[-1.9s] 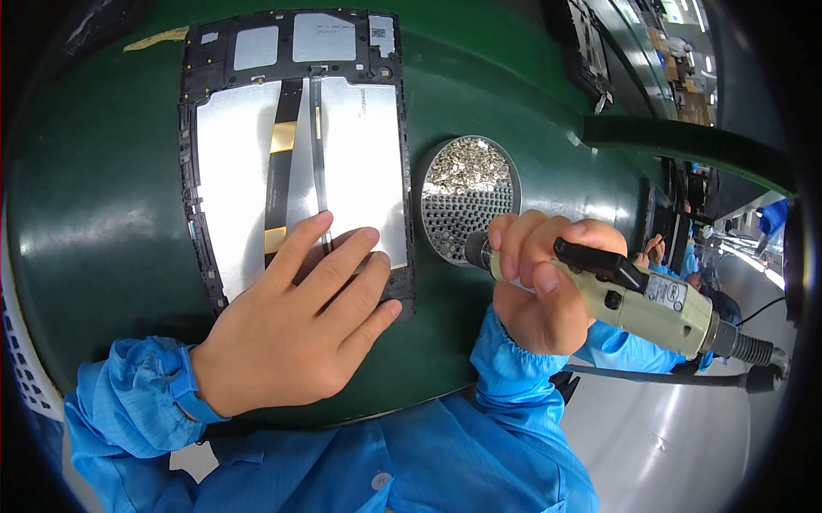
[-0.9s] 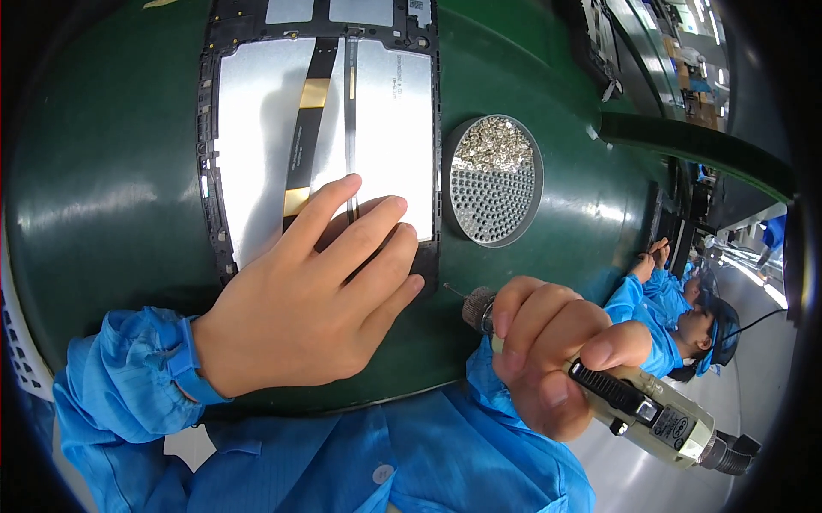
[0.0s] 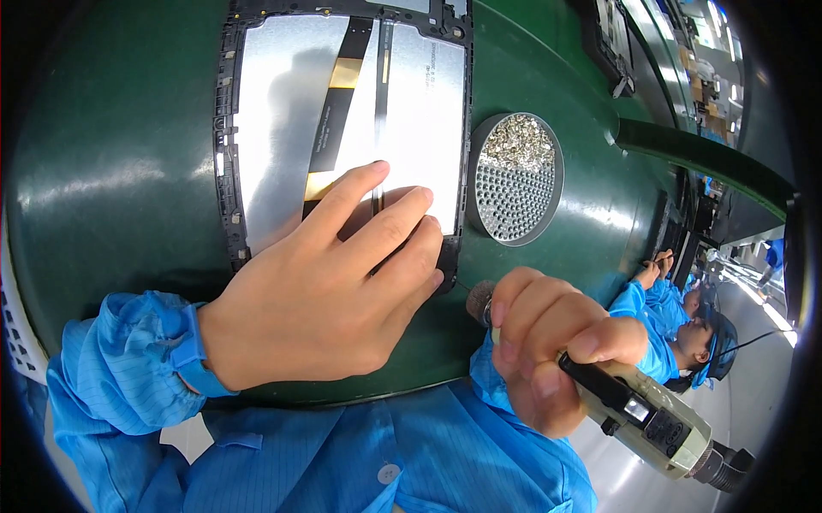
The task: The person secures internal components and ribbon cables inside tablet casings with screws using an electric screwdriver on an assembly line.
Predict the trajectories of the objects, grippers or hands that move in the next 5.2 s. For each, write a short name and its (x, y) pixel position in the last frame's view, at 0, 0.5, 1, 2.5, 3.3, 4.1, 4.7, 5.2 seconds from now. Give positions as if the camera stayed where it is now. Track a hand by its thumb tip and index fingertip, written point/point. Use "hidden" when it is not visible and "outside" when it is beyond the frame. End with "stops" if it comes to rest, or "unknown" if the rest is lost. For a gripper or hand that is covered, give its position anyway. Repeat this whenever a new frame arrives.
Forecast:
beige electric screwdriver: (629, 405) (668, 294) (662, 287) (609, 427) (660, 385) (650, 345) (658, 338) (650, 319)
open tablet casing with ribbon cables: (347, 113) (347, 113) (347, 113) (347, 113) (352, 118) (363, 118) (342, 105) outside
left hand: (399, 299)/(420, 272) (393, 289)/(415, 270) (397, 287)/(417, 270) (393, 300)/(404, 256) (393, 287)/(397, 274) (362, 288)/(380, 270) (353, 287)/(389, 263) outside
right hand: (535, 386)/(590, 345) (604, 256)/(649, 209) (590, 246)/(637, 207) (507, 406)/(565, 367) (607, 357)/(663, 321) (610, 320)/(648, 289) (616, 310)/(653, 284) (606, 288)/(643, 271)

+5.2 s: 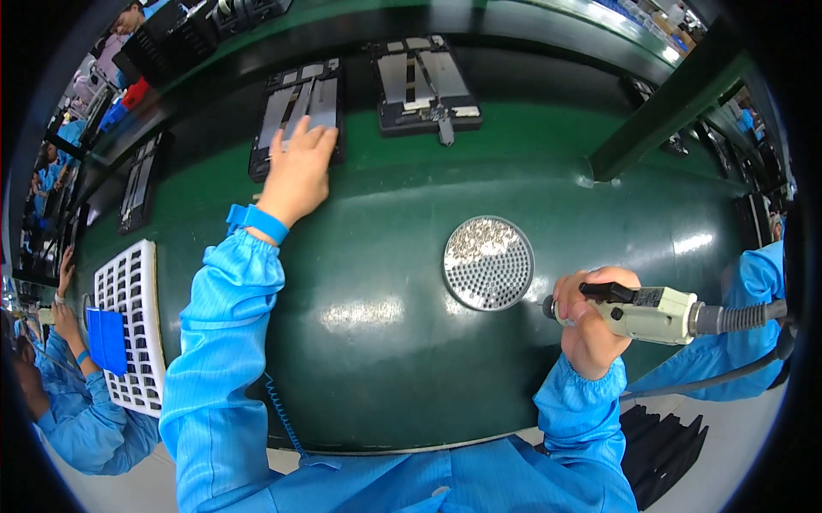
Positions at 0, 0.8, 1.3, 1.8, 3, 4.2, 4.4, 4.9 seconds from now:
beige electric screwdriver: (638, 313) (636, 305) (649, 298) (644, 306) (577, 296) (570, 309) (521, 342) (485, 338)
open tablet casing with ribbon cables: (299, 115) (266, 126) (266, 126) (266, 126) (266, 126) hidden hidden hidden
open tablet casing with ribbon cables: (423, 85) (404, 84) (353, 261) (370, 259) stops
left hand: (319, 167)/(332, 129) (373, 129)/(385, 104) (330, 360)/(346, 317) (390, 355)/(393, 333) (417, 355)/(428, 326) (418, 352)/(432, 339) stops
right hand: (577, 309)/(598, 276) (576, 297)/(598, 275) (590, 298)/(602, 257) (586, 302)/(600, 266) (523, 300)/(544, 252) (547, 316)/(563, 259) (502, 359)/(522, 305) (464, 357)/(476, 314)

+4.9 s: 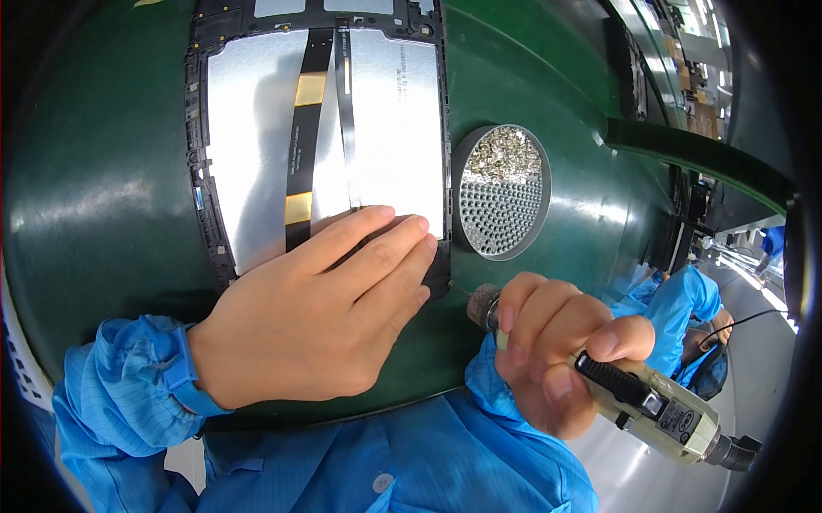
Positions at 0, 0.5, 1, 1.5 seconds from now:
beige electric screwdriver: (627, 391) (628, 398) (662, 326) (652, 316)
right hand: (553, 389)/(610, 343) (540, 391)/(592, 350) (610, 304)/(654, 251) (585, 288)/(630, 245)

